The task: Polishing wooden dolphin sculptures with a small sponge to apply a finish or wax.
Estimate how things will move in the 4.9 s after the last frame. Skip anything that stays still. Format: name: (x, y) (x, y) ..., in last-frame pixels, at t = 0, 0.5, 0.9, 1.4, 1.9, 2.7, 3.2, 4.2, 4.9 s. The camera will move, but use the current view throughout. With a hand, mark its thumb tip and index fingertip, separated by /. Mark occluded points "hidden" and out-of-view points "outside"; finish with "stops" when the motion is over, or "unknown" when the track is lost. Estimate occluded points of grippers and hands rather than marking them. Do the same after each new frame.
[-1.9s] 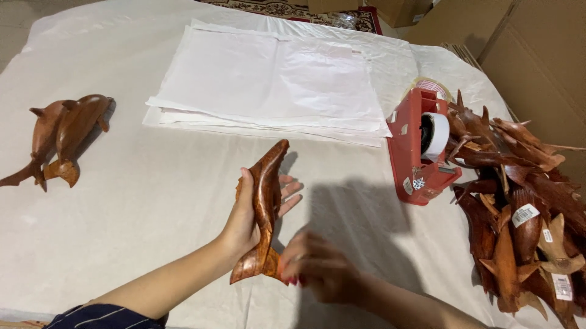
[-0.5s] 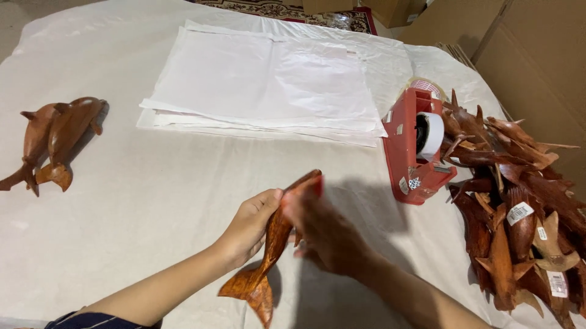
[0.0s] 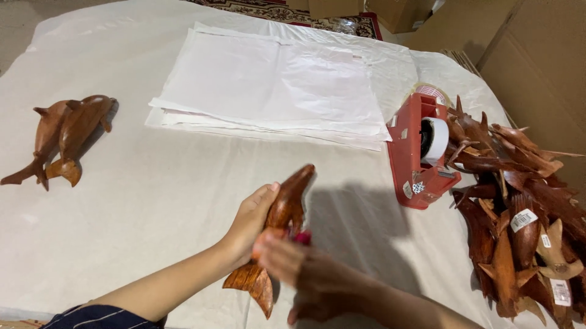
carved wooden whale sculpture: (279, 224) (285, 211) (287, 215) (286, 222) (279, 213) (268, 199) (258, 199) (229, 193) (232, 199)
small multicolored polishing cloth: (286, 238) (276, 235) (280, 241) (274, 274) (283, 302) (291, 250) (318, 235) (299, 279) (266, 308)
left hand: (276, 184)/(286, 203) (273, 181)/(296, 208) (278, 186)/(298, 224) (274, 191)/(314, 224) (269, 183)/(289, 199) (259, 179)/(259, 171) (255, 172)/(254, 174) (205, 150)/(238, 159) (193, 157)/(245, 155)
right hand: (289, 327)/(258, 256) (279, 270)/(257, 261) (295, 278)/(270, 263) (284, 284)/(259, 271) (291, 282)/(269, 283) (297, 271)/(276, 261) (320, 227)/(311, 217) (289, 273)/(288, 271) (280, 310)/(256, 297)

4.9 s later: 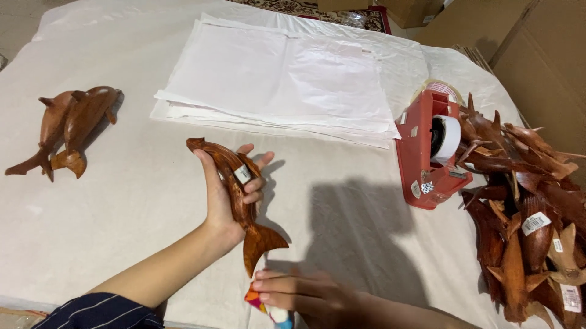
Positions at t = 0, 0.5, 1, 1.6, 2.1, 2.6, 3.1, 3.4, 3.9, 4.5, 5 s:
carved wooden whale sculpture: (238, 194) (255, 190) (265, 195) (267, 199) (272, 202) (286, 208) (316, 243) (305, 219) (301, 225) (279, 208) (294, 216)
small multicolored polishing cloth: (272, 306) (321, 251) (294, 238) (294, 231) (296, 240) (352, 227) (342, 196) (318, 247) (321, 213) (286, 275) (313, 220)
left hand: (200, 150)/(251, 150) (219, 154)/(260, 157) (231, 160)/(284, 171) (233, 163)/(285, 175) (241, 167)/(288, 177) (268, 179)/(290, 184) (311, 229)/(317, 200) (296, 202)/(303, 182) (298, 202)/(311, 181) (278, 179)/(298, 177) (285, 192)/(303, 193)
right hand: (286, 308)/(262, 294) (309, 251)/(317, 225) (299, 253)/(283, 222) (303, 245)/(295, 227) (299, 251)/(289, 243) (347, 231)/(347, 223) (341, 206)/(335, 195) (317, 241)/(305, 241) (327, 220)/(313, 210) (292, 288)/(286, 277) (315, 237)/(310, 219)

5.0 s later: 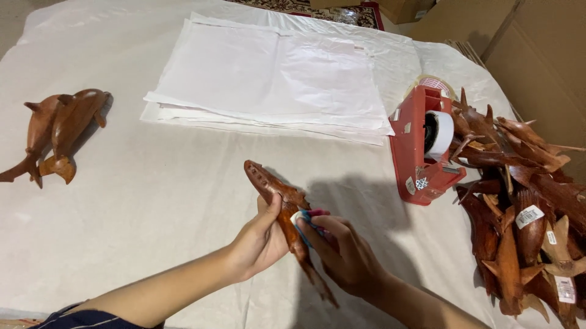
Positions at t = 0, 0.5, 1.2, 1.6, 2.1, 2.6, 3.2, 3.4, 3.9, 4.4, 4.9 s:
carved wooden whale sculpture: (288, 218) (295, 212) (282, 213) (288, 231) (276, 208) (291, 242) (279, 229) (275, 220) (284, 238) (283, 244) (293, 255)
small multicolored polishing cloth: (308, 222) (318, 220) (348, 198) (324, 201) (318, 219) (332, 200) (309, 241) (283, 278) (326, 209) (313, 228) (331, 203)
left hand: (278, 194)/(297, 194) (283, 203)/(280, 183) (288, 196)/(289, 169) (300, 209)/(302, 187) (274, 182)/(293, 184) (302, 217)/(325, 205) (291, 200)/(309, 195) (280, 188)/(305, 187) (294, 203)/(307, 222) (297, 208)/(309, 229) (308, 224)/(308, 251)
right hand: (310, 239)/(304, 221) (316, 228)/(307, 211) (346, 202)/(342, 190) (330, 210)/(315, 196) (331, 225)/(311, 226) (330, 212)/(325, 194) (318, 251)/(297, 240) (297, 290)/(276, 282) (329, 220)/(319, 205) (324, 241)/(306, 228) (340, 209)/(323, 200)

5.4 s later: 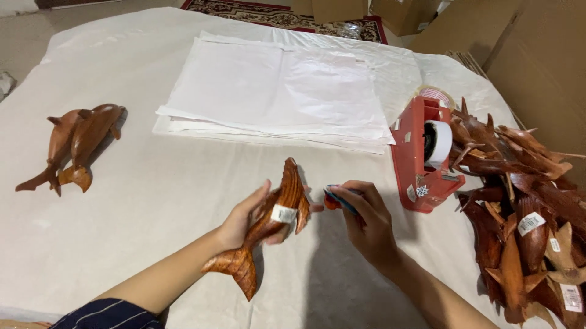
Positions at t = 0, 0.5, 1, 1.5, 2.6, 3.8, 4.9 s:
carved wooden whale sculpture: (273, 219) (285, 242) (289, 242) (279, 231) (284, 246) (288, 249) (280, 229)
small multicolored polishing cloth: (338, 199) (339, 196) (327, 207) (304, 236) (326, 206) (311, 229) (297, 223)
left hand: (271, 177)/(305, 211) (295, 217)/(324, 233) (301, 222)/(320, 235) (288, 203)/(313, 217) (291, 215)/(293, 252) (286, 210)/(321, 234) (297, 240)/(297, 199)
right hand: (344, 201)/(332, 187) (340, 209)/(331, 194) (332, 212)/(319, 206) (312, 245)/(295, 238) (330, 217)/(316, 207) (322, 241)/(303, 232) (311, 251)/(293, 233)

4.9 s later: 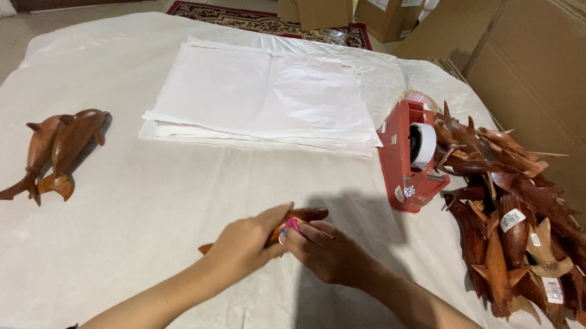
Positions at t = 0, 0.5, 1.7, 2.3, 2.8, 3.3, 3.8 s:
carved wooden whale sculpture: (273, 233) (263, 232) (283, 220) (277, 225) (284, 252) (285, 267) (225, 179)
small multicolored polishing cloth: (290, 227) (300, 221) (347, 215) (344, 196) (323, 203) (329, 208) (343, 203)
left hand: (290, 244)/(290, 203) (293, 246)/(291, 207) (293, 235)/(289, 194) (285, 226)/(305, 207) (291, 229)/(286, 255) (274, 255)/(289, 276) (235, 164)/(240, 151)
right hand: (304, 254)/(286, 237) (311, 236)/(293, 228) (325, 224)/(335, 209) (357, 206)/(350, 193) (330, 213)/(317, 202) (336, 211)/(332, 210) (342, 191)/(334, 190)

